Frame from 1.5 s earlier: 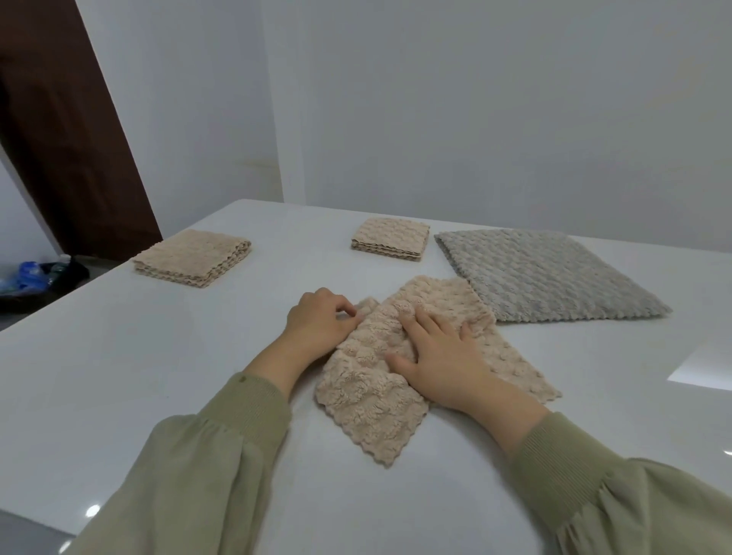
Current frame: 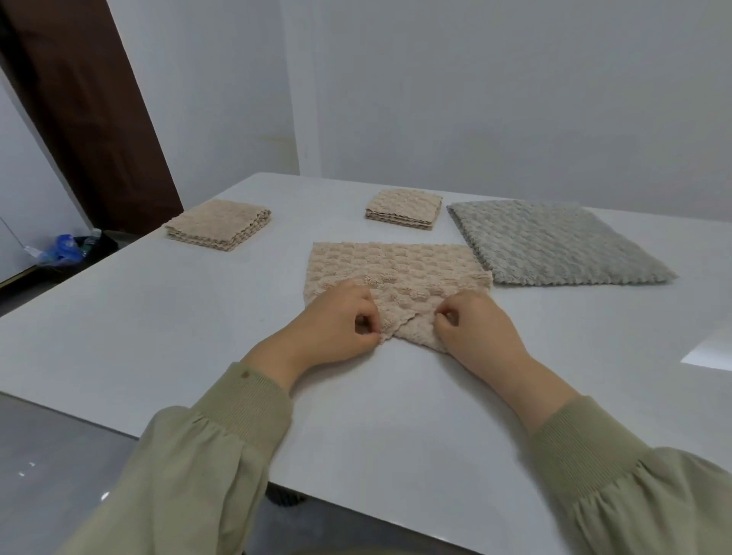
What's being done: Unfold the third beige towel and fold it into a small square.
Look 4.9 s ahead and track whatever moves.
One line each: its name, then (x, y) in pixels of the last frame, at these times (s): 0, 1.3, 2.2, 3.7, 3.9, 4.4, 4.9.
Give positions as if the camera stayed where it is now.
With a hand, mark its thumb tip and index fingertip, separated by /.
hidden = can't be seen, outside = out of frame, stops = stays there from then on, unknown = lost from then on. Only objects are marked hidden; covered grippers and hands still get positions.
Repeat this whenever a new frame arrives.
beige textured towel: (398, 292) (393, 313) (392, 321) (402, 313) (400, 290) (390, 258) (395, 260)
left hand: (378, 333)/(377, 334) (328, 252)/(344, 254) (332, 253)/(328, 239) (313, 232)/(317, 239) (316, 224)/(325, 218) (314, 242)/(320, 234) (312, 257)/(316, 251)
right hand: (442, 313)/(439, 320) (433, 267)/(452, 279) (453, 261)/(449, 248) (475, 242)/(474, 251) (465, 227)/(459, 220) (478, 244)/(466, 239) (486, 273)/(472, 269)

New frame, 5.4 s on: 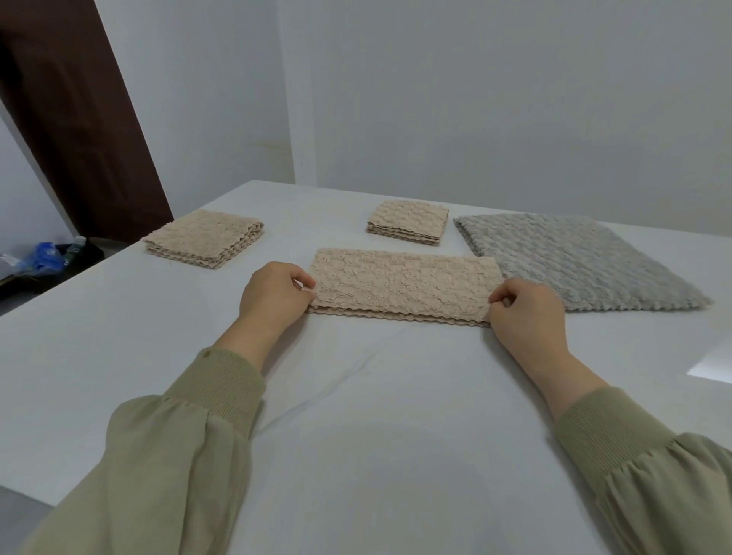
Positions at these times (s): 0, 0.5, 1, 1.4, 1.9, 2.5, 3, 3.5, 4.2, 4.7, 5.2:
beige textured towel: (405, 285) (407, 286) (404, 286) (393, 318) (392, 322) (392, 320) (395, 320) (400, 321) (394, 322) (412, 323) (402, 312)
left hand: (312, 289)/(315, 283) (363, 304)/(363, 292) (368, 308)/(369, 312) (374, 344)/(362, 352) (370, 300)/(364, 273) (377, 306)/(379, 279) (325, 299)/(314, 274) (450, 328)/(433, 290) (452, 330)/(426, 277) (427, 288)/(428, 288) (392, 250)/(385, 264)
right hand: (506, 305)/(489, 301) (460, 305)/(459, 303) (446, 323)/(445, 323) (440, 342)/(441, 346) (406, 301)/(408, 278) (396, 308)/(394, 282) (471, 301)/(471, 294) (492, 294)/(495, 291) (470, 285)/(466, 280) (438, 282)/(436, 271) (455, 257)/(446, 251)

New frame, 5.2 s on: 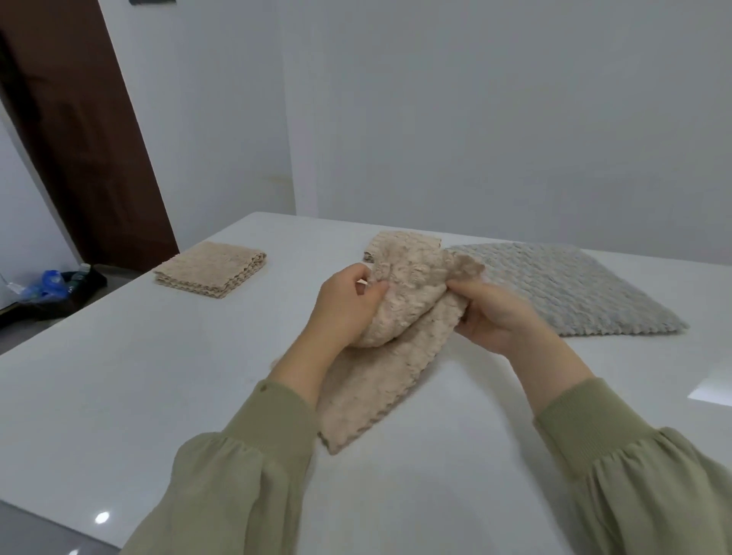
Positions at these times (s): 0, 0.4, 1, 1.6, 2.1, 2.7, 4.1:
beige textured towel: (395, 338) (413, 370) (411, 386) (410, 384) (410, 385) (396, 318) (397, 337)
left hand: (384, 280)/(378, 293) (371, 289)/(366, 298) (358, 294)/(339, 295) (359, 291)/(350, 276) (355, 298)/(351, 270) (351, 267)/(355, 253) (351, 323)/(343, 329)
right hand: (442, 286)/(435, 280) (438, 281)/(440, 285) (417, 297)/(431, 290) (422, 292)/(430, 279) (416, 296)/(419, 288) (422, 250)/(416, 250) (441, 306)/(437, 294)

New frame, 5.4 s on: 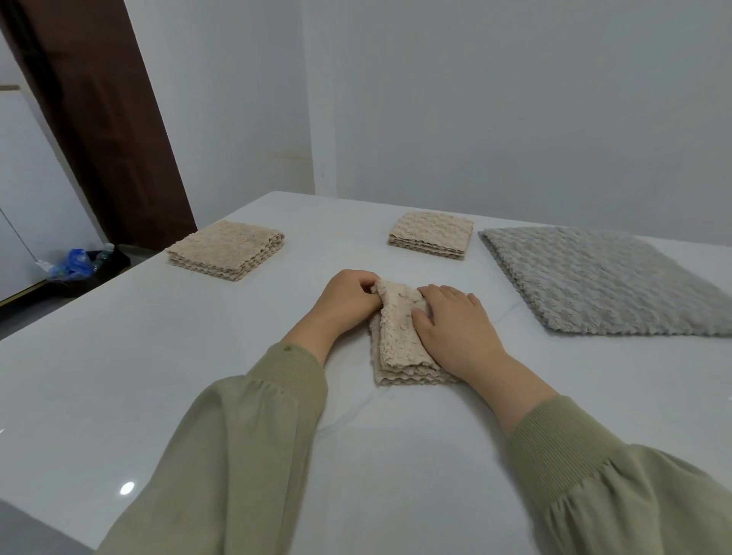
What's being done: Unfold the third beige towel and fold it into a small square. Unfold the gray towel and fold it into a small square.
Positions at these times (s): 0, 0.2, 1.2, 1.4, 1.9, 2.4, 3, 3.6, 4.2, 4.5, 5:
beige textured towel: (409, 332) (410, 333) (415, 334) (420, 338) (436, 339) (408, 365) (378, 414) (365, 404) stops
gray textured towel: (604, 278) (604, 278) (604, 278) (604, 278) (604, 278) (604, 278) (604, 278) (604, 278) (614, 274) (613, 272) (629, 275)
left hand: (372, 299)/(377, 306) (369, 297)/(387, 297) (378, 282)/(377, 256) (406, 322)/(400, 290) (415, 386)/(411, 346) (333, 382)/(350, 379) (372, 365)/(377, 327) (395, 340)/(389, 303) (564, 314)/(556, 286) (604, 302)/(596, 296) (603, 315)/(604, 295)
right hand: (415, 303)/(417, 288) (416, 303)/(418, 289) (427, 289)/(434, 260) (433, 317)/(432, 289) (471, 374)/(473, 331) (436, 410)/(434, 398) (391, 388)/(407, 343) (453, 353)/(461, 326) (611, 328)/(609, 299) (635, 324)/(624, 296) (680, 300)/(664, 306)

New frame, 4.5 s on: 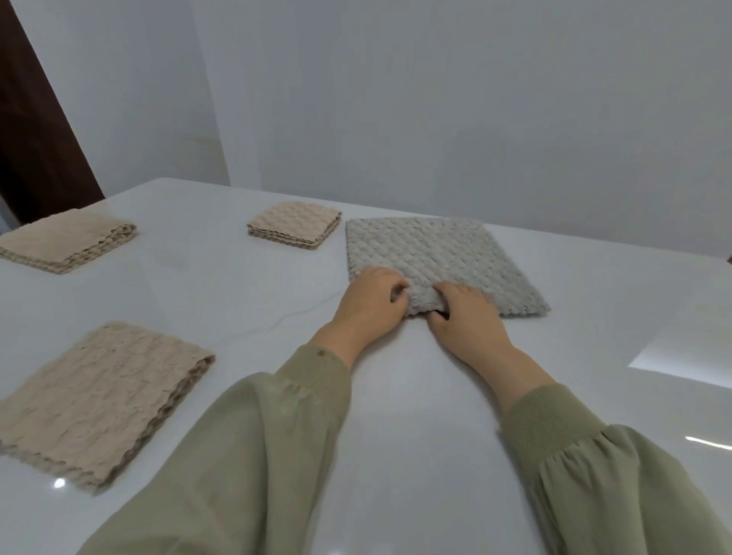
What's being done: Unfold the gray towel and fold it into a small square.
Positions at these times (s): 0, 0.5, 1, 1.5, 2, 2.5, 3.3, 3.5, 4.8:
gray textured towel: (435, 261) (441, 264) (461, 277) (460, 295) (501, 303) (486, 305) (580, 314) (617, 322) (644, 384)
stack of flat beige towels: hidden (428, 311) (428, 311) (404, 258) (415, 285) (392, 292) (410, 296) stops
left hand: (406, 290)/(407, 284) (399, 302)/(405, 283) (374, 293)/(397, 265) (383, 302)/(382, 292) (364, 318)/(366, 334) (433, 307)/(433, 318) (556, 300)/(579, 307) (613, 323)/(632, 313) (645, 353)/(634, 401)
right hand: (432, 309)/(433, 283) (457, 288)/(450, 293) (507, 269)/(498, 241) (454, 321)/(458, 316) (468, 302)/(482, 286) (525, 299)/(509, 271) (632, 302)/(635, 301) (661, 310)/(669, 306) (661, 370)/(648, 339)

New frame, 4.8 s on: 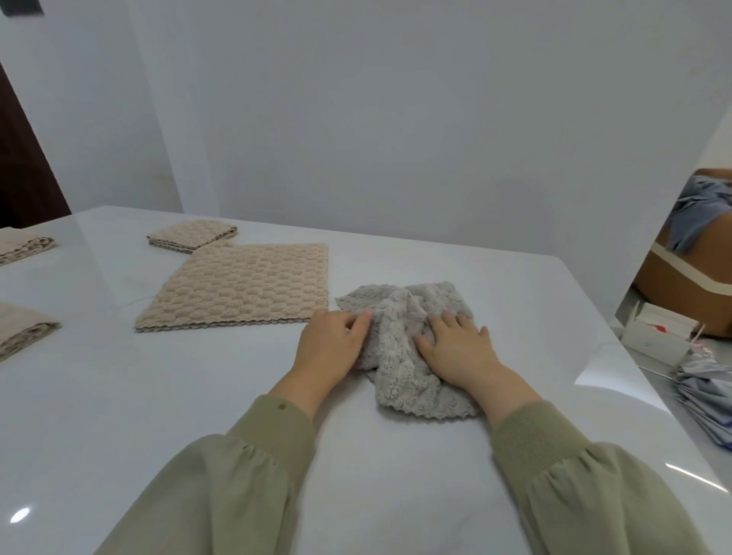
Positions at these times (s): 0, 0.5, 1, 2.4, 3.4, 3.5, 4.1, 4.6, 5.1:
gray textured towel: (409, 343) (405, 350) (405, 346) (432, 366) (429, 374) (428, 374) (435, 379) (447, 382) (419, 325)
left hand: (371, 308)/(361, 345) (344, 313)/(342, 316) (450, 417)/(442, 358) (335, 319)/(354, 317) (356, 292)/(359, 294) (361, 292)/(362, 296) (345, 302)/(356, 299) (353, 324)/(363, 312) (317, 277)/(333, 261)
right hand: (417, 330)/(429, 311) (458, 320)/(464, 297) (480, 351)/(499, 351) (454, 356)/(465, 334) (489, 303)/(488, 288) (490, 306)/(488, 285) (525, 306)/(512, 301) (536, 330)/(535, 340) (493, 273)/(499, 247)

